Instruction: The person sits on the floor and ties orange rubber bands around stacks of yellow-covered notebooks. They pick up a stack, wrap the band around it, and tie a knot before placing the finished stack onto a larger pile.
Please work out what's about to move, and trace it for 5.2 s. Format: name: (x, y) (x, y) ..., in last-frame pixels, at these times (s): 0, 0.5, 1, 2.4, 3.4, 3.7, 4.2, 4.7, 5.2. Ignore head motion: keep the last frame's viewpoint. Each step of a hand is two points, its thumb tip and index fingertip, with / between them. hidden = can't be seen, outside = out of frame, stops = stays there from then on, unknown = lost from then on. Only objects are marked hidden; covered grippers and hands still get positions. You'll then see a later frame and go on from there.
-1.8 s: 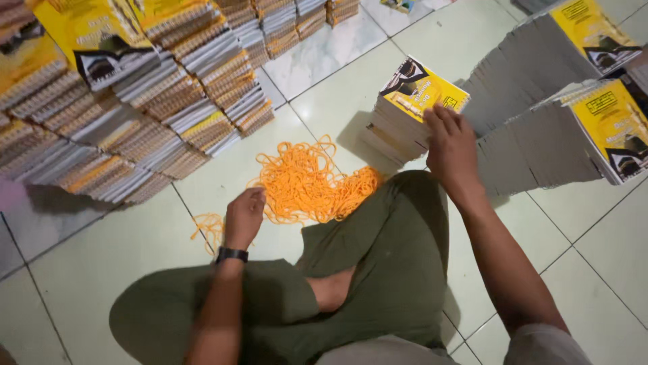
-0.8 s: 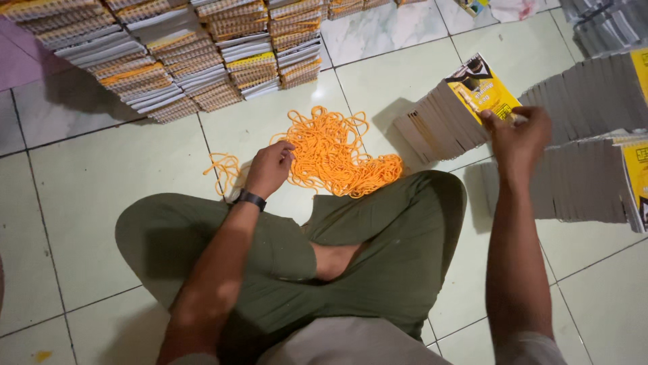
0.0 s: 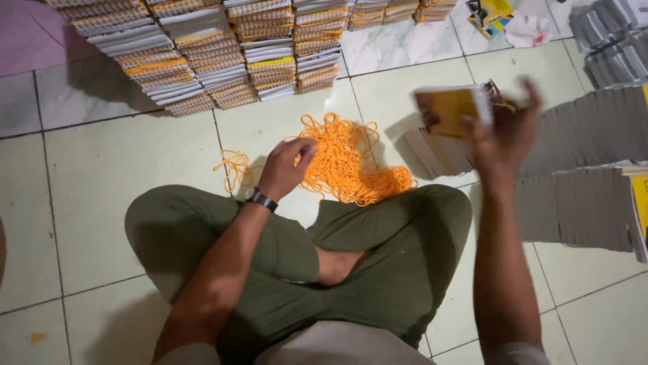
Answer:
yellow spiral notebook: (453, 111) (290, 138) (277, 124) (255, 123) (309, 160) (313, 162) (312, 162) (314, 165) (316, 169)
orange cord: hidden hidden hidden (367, 133) (369, 130) (371, 127) (371, 139) (367, 141) (354, 145)
left hand: (313, 152)/(317, 143) (293, 139)/(286, 132) (277, 121)/(271, 116) (236, 125)/(237, 119) (308, 147)/(305, 142) (311, 150)/(310, 143) (309, 149)/(310, 143) (313, 153)/(315, 145) (316, 157)/(317, 149)
right hand: (466, 118)/(520, 80) (366, 129)/(366, 125) (365, 151)/(362, 150) (394, 142)/(390, 131) (378, 129)/(380, 127) (381, 129)/(384, 127) (372, 141)/(375, 136) (368, 143)/(368, 138) (355, 147)/(354, 142)

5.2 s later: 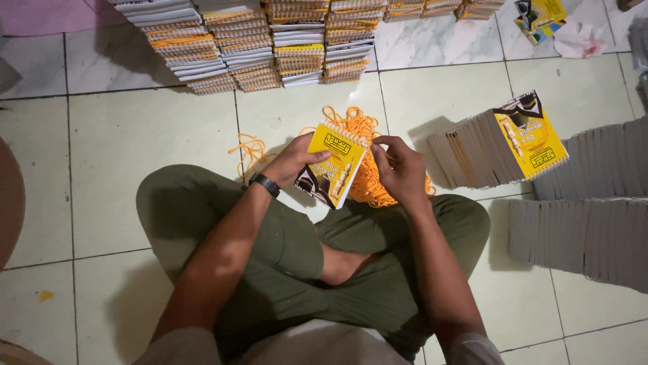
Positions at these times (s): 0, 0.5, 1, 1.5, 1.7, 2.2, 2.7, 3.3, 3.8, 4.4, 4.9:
yellow spiral notebook: (331, 165) (330, 167) (331, 167) (330, 166) (331, 168) (329, 171) (328, 170) (324, 175) (326, 175) (318, 179) (318, 179)
orange cord: (374, 145) (373, 147) (374, 147) (377, 150) (374, 151) (361, 152) (360, 151) (340, 146) (307, 130) (374, 143) (331, 161)
left hand: (332, 153)/(335, 144) (336, 157)/(340, 145) (336, 157)/(340, 145) (335, 155)/(337, 145) (337, 158)/(340, 147) (339, 160)/(341, 148) (341, 161)/(342, 148) (315, 122)/(326, 127) (269, 102)/(279, 102) (308, 120)/(319, 125) (330, 138)/(340, 140)
right hand: (375, 147)/(374, 142) (380, 145)/(372, 128) (381, 145)/(373, 136) (389, 142)/(385, 133) (383, 141)/(379, 131) (366, 151)/(366, 126) (363, 148)/(371, 130) (349, 156)/(349, 138) (368, 171)/(360, 150) (394, 126)/(394, 118) (344, 164)/(332, 159)

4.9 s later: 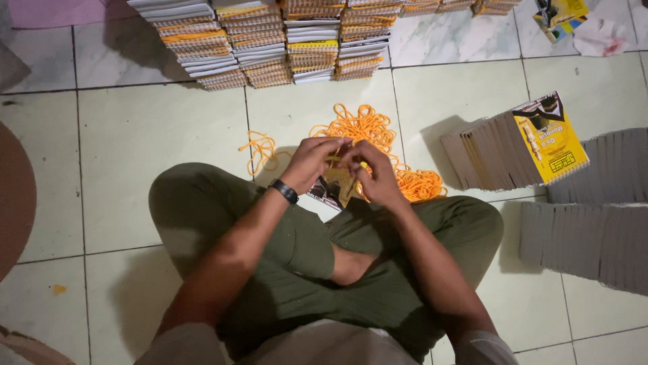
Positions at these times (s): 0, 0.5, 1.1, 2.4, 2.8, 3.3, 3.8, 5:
orange cord: (342, 162) (342, 164) (338, 155) (330, 127) (331, 127) (333, 128) (342, 135) (352, 159)
left hand: (341, 139)/(351, 141) (346, 153)/(351, 150) (338, 137)/(339, 137) (270, 99)/(277, 94) (268, 98)/(275, 94) (274, 99)/(282, 95) (322, 121)/(327, 122) (344, 151)/(347, 154)
right hand: (356, 166)/(344, 160) (332, 172)/(345, 175) (332, 181)/(347, 187) (403, 155)/(397, 168) (408, 154)/(403, 163) (414, 154)/(404, 158) (384, 158)/(375, 145) (354, 162)/(354, 163)

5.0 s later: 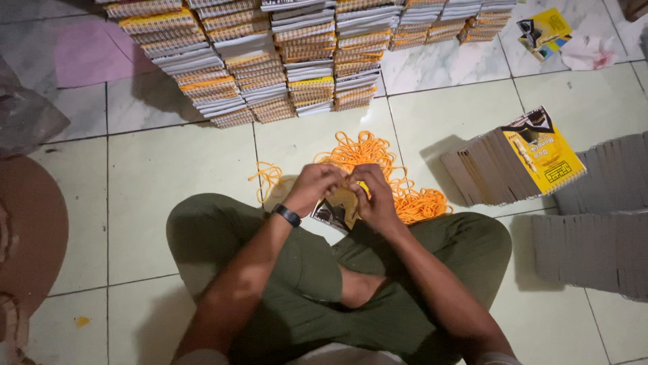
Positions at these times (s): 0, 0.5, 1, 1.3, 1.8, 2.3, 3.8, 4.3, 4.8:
left hand: (343, 174)/(345, 177) (349, 184)/(349, 179) (352, 180)/(357, 177) (349, 181)/(356, 176) (347, 181)/(348, 176) (352, 180)/(352, 181) (343, 176)/(338, 180) (353, 189)/(350, 188) (348, 192)/(348, 190)
right hand: (350, 183)/(350, 184) (354, 178)/(354, 179) (359, 175)/(357, 174) (358, 177)/(359, 170) (349, 178)/(350, 177) (359, 174)/(354, 179) (352, 178)/(352, 180) stops

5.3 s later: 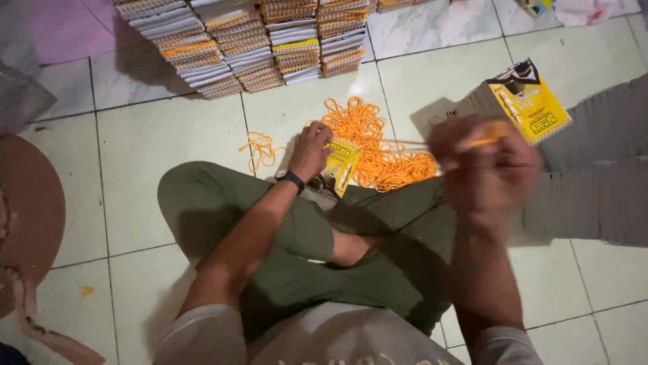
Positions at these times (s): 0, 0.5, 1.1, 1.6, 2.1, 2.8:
yellow spiral notebook: (335, 168) (305, 135) (343, 266) (320, 223) (286, 226) (334, 317)
orange cord: (413, 144) (428, 131) (399, 220) (372, 148) (381, 174) (363, 198)
left hand: (331, 148)/(329, 143) (291, 109)/(278, 104) (343, 238)/(351, 226) (315, 182)/(317, 191) (255, 194)/(258, 210) (371, 289)/(363, 294)
right hand: (478, 149)/(461, 149) (642, 148)/(619, 166) (418, 91)/(411, 88) (403, 67)/(393, 97) (467, 74)/(451, 87) (344, 61)/(340, 75)

